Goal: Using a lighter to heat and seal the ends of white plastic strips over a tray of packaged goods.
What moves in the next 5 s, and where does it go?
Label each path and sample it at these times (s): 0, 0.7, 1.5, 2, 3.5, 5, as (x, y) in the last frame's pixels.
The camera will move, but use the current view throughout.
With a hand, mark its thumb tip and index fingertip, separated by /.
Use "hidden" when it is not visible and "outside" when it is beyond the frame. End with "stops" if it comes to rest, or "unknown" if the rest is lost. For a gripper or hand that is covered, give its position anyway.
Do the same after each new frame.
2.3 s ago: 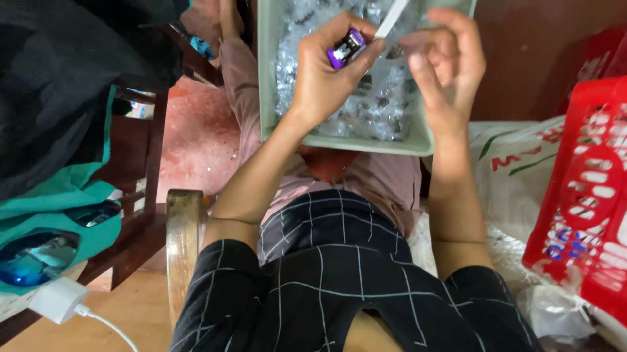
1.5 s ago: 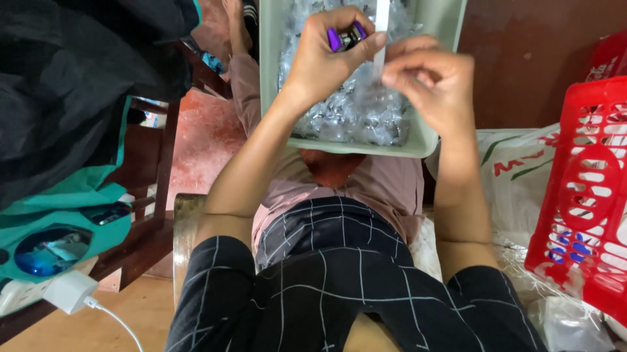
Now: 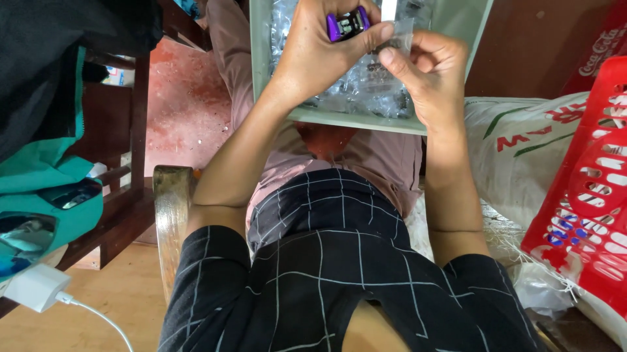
small purple stapler: (348, 23) (356, 26) (343, 33) (389, 40) (300, 33) (339, 68)
white strip: (389, 9) (393, 17) (429, 16) (417, 18) outside outside
small clear packet of dark bits: (387, 51) (396, 54) (421, 37) (424, 44) (340, 65) (353, 100)
left hand: (396, 26)/(382, 34) (401, 29)/(376, 38) (360, 7)/outside (399, 65)/(401, 8) (332, 34)/(326, 53) (352, 75)/(350, 61)
right hand: (383, 53)/(382, 43) (387, 54)/(385, 41) (419, 38)/(419, 35) (411, 51)/(413, 52) outside (361, 68)/(362, 65)

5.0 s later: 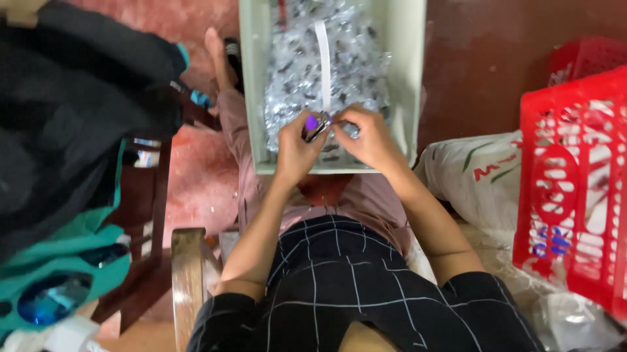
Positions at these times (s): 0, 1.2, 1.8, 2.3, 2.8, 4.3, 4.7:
small purple stapler: (315, 127) (296, 116) (298, 116) (303, 119) (302, 119) (321, 125) (315, 122)
white strip: (324, 66) (272, 62) (277, 63) (286, 62) (284, 62) (312, 73) (306, 67)
small clear packet of dark bits: (330, 150) (328, 133) (327, 138) (328, 142) (328, 138) hidden hidden
small clear packet of dark bits: (348, 129) (357, 120) (353, 120) (349, 127) (352, 125) (344, 122) (346, 117)
left hand: (326, 131)/(323, 121) (317, 115)/(306, 113) (319, 117)/(309, 116) (322, 123)/(313, 115) (321, 123)/(312, 117) (329, 131)/(322, 119) (325, 120)/(318, 114)
right hand: (331, 125)/(330, 123) (337, 115)/(337, 113) (338, 115)/(337, 112) (327, 124)/(327, 120) (328, 125)/(328, 121) (332, 113)/(328, 114) (330, 102)/(325, 105)

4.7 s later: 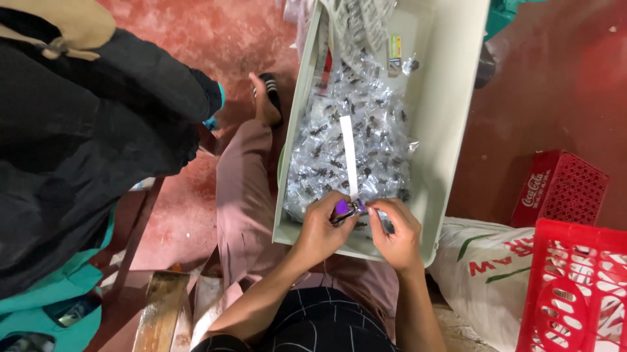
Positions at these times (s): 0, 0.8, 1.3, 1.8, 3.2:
small purple stapler: (346, 211) (346, 202) (348, 200) (346, 206) (333, 184)
white strip: (350, 156) (347, 150) (356, 148) (354, 144) hidden
small clear packet of dark bits: hidden hidden hidden (363, 227) (356, 215)
left hand: (357, 212)/(351, 206) (366, 204)/(359, 203) (367, 200)/(360, 199) (361, 206)/(357, 203) (359, 186)/(349, 184)
right hand: (371, 203)/(365, 205) (369, 204)/(369, 203) (376, 196)/(369, 197) (382, 198)/(377, 201) (417, 222)/(413, 219)

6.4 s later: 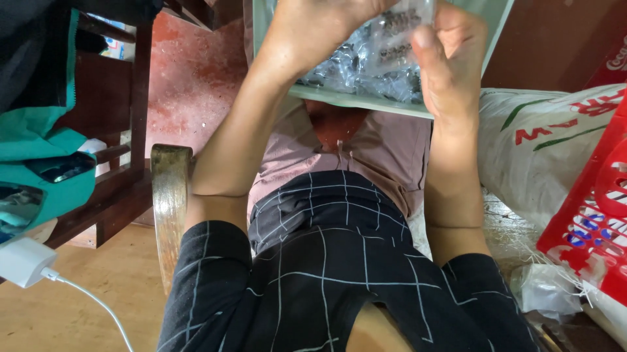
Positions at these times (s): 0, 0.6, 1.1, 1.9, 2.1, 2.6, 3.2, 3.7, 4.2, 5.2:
small purple stapler: hidden outside outside (384, 10) (385, 11) (344, 4) outside outside (334, 2) outside
white strip: hidden hidden hidden hidden hidden hidden hidden hidden outside (371, 15)
small clear packet of dark bits: (394, 53) (390, 53) (395, 54) hidden hidden hidden hidden hidden (347, 65) (368, 54)
small clear packet of dark bits: (402, 20) (406, 12) (403, 20) (432, 14) (433, 25) (424, 8) hidden hidden (359, 38) (376, 12)
small clear packet of dark bits: hidden hidden hidden hidden hidden hidden hidden outside (406, 3) outside
right hand: (414, 30)/(403, 34) (396, 18)/(391, 8) (403, 18)/(399, 12) (407, 20)/(449, 64) (412, 37)/(419, 21) (415, 19)/(423, 21) (383, 16)/(386, 14) outside outside outside

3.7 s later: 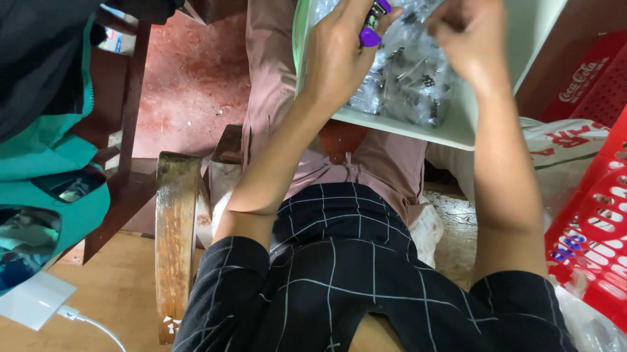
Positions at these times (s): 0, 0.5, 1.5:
small purple stapler: (373, 22) (402, 42) (410, 31)
white strip: hidden (442, 32) (451, 65)
small clear packet of dark bits: hidden (404, 100) (440, 98)
small clear packet of dark bits: hidden (420, 77) (456, 63)
small clear packet of dark bits: (423, 20) (461, 49) (496, 48)
left hand: (393, 17)/outside (443, 57)/(425, 50) (465, 32)/(408, 44)
right hand: (432, 25)/(428, 25) (451, 35)/(456, 32) (531, 38)/(534, 50)

